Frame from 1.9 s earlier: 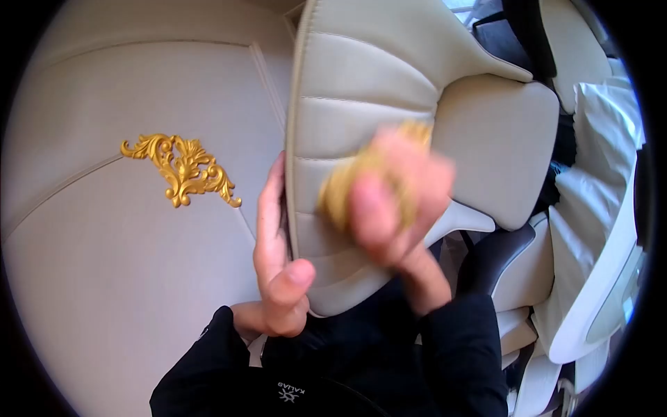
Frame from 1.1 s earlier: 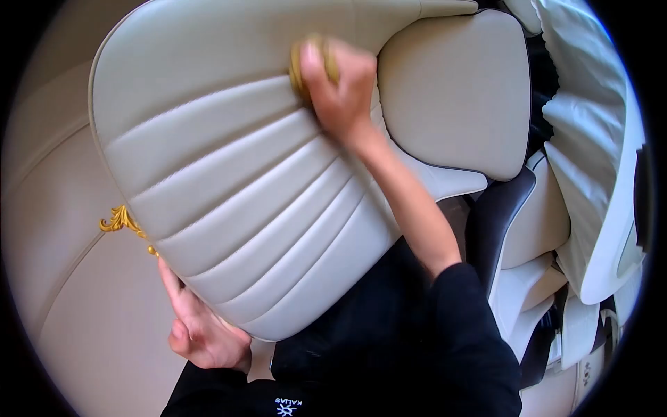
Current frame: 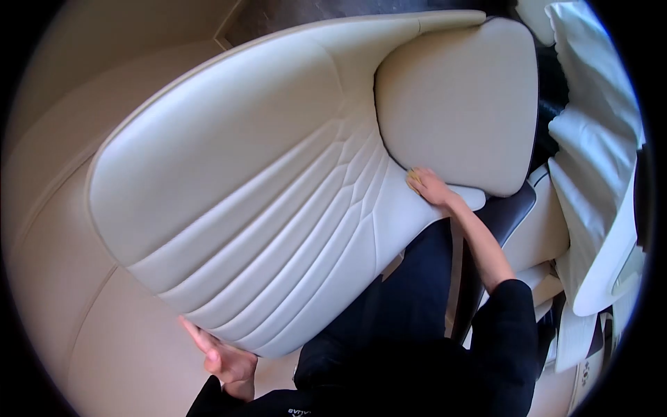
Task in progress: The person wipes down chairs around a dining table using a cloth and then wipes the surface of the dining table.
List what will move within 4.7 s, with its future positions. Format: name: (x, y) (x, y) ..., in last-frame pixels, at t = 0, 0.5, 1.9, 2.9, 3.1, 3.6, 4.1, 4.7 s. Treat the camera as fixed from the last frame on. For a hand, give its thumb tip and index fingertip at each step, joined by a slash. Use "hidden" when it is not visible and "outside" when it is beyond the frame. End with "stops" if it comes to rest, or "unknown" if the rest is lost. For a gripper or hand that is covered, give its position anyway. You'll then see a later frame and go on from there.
yellow cloth: (414, 179) (404, 66) (237, 336) hidden hidden hidden hidden hidden
left hand: (203, 351)/(180, 293) (215, 353)/(195, 287) (120, 230)/(111, 146) unknown
right hand: (408, 178)/(410, 175) (389, 68)/(387, 63) (219, 325)/(234, 316) unknown

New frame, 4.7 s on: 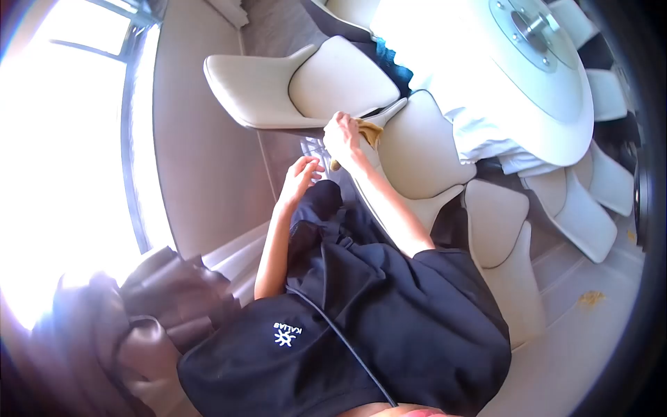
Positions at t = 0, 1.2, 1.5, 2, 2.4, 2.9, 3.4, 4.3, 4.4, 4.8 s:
yellow cloth: (363, 136) (413, 252) (432, 237) (430, 201) (458, 177) (405, 184) (375, 173) (389, 113) stops
left hand: (318, 150)/(322, 149) (354, 165)/(363, 158) (360, 167)/(365, 157) (371, 152)/(370, 154) (363, 150)/(354, 155) (351, 151)/(344, 158) (350, 150)/(338, 161) (349, 159)/(347, 169) stops
right hand: (330, 127)/(338, 119) (414, 264)/(430, 246) (435, 241)/(431, 234) (439, 201)/(447, 200) (459, 179)/(467, 177) (387, 184)/(387, 189) (389, 195)/(384, 192) (391, 112)/(388, 115) (394, 110)/(391, 112) (388, 123)/(388, 127)

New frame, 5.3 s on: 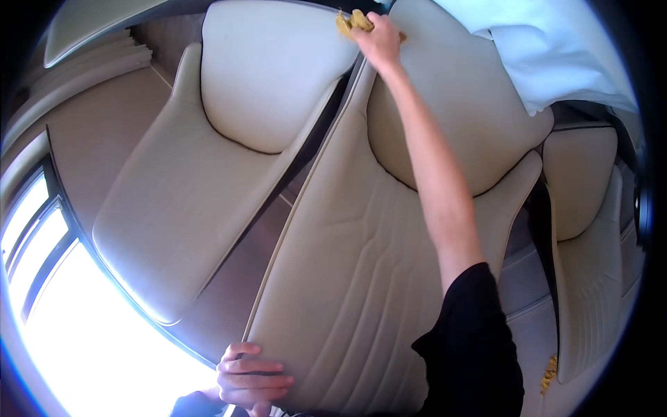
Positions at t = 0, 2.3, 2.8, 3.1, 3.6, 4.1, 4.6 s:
yellow cloth: (357, 23) (383, 108) (531, 197) (433, 266) (451, 347) (637, 178) hidden
left hand: (264, 395)/(278, 389) (254, 389)/(271, 383) (250, 389)/(270, 374) (269, 386)/(267, 372) (175, 301)/(166, 283) (187, 288)/(180, 271) (175, 264)/(168, 243)
right hand: (354, 25)/(365, 20) (407, 137)/(412, 139) (547, 157)/(549, 160) (445, 277)/(456, 274) (484, 358)/(474, 345) unknown

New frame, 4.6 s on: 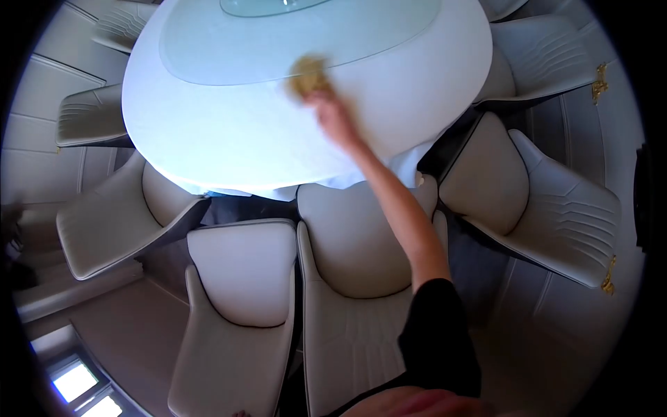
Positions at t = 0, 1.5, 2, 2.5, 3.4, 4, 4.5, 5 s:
yellow cloth: (308, 79) (475, 76) (192, 225) (406, 287) (188, 413) (195, 409) (217, 391) (190, 354)
left hand: (253, 408)/(243, 397) outside/(243, 415) outside/(243, 415) outside/(231, 409) (174, 411)/(162, 403) (164, 403)/(159, 395) (163, 402)/(164, 396) (167, 406)/(166, 402)
right hand: (319, 108)/(308, 105) (452, 59)/(456, 59) (214, 204)/(202, 208) (408, 269)/(404, 261) (187, 413)/(184, 410) (195, 410)/(189, 403) (218, 394)/(219, 389) (192, 358)/(192, 354)

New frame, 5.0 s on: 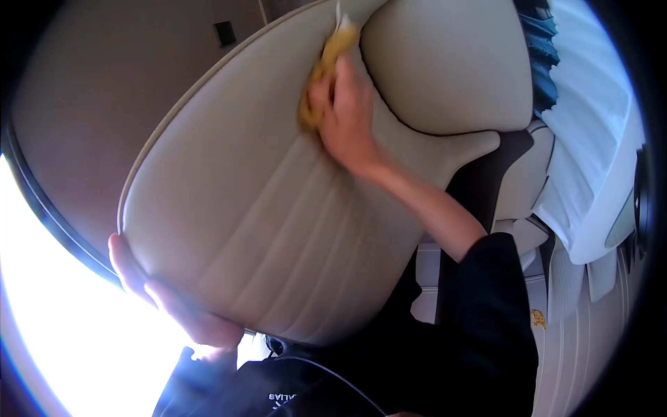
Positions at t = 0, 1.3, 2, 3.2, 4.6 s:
yellow cloth: (325, 75) (418, 138) (381, 57) (517, 89) (430, 201)
right hand: (318, 87)/(333, 79) (421, 139)/(424, 134) (381, 38)/(376, 30) (510, 79)/(512, 84) (439, 204)/(440, 201)

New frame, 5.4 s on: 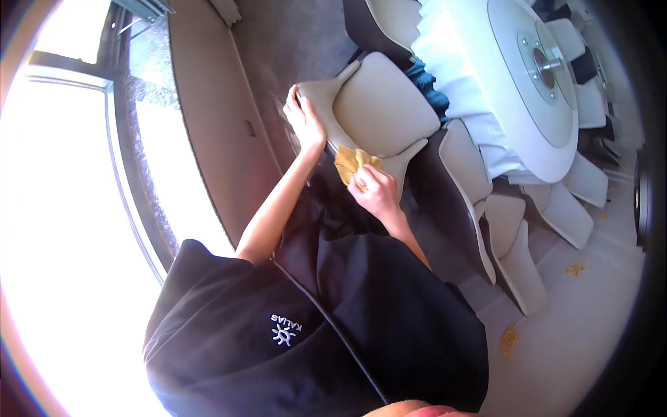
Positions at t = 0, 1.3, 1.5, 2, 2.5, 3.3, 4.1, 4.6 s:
yellow cloth: (354, 164) (340, 119) (327, 99) (343, 78) (367, 73) (353, 128) (366, 232) (363, 215)
left hand: (303, 96)/(293, 85) (325, 51)/(329, 59) (325, 62)/(325, 69) (310, 39)/(308, 43) (336, 51)/(333, 56) (342, 63)/(335, 70) (335, 101)/(325, 97) (330, 104)/(323, 99)
right hand: (355, 173)/(365, 178) (337, 106)/(338, 114) (322, 91)/(325, 98) (331, 77)/(334, 76) (372, 60)/(375, 58) (366, 130)/(367, 136) (391, 222)/(373, 220) (388, 207)/(375, 210)

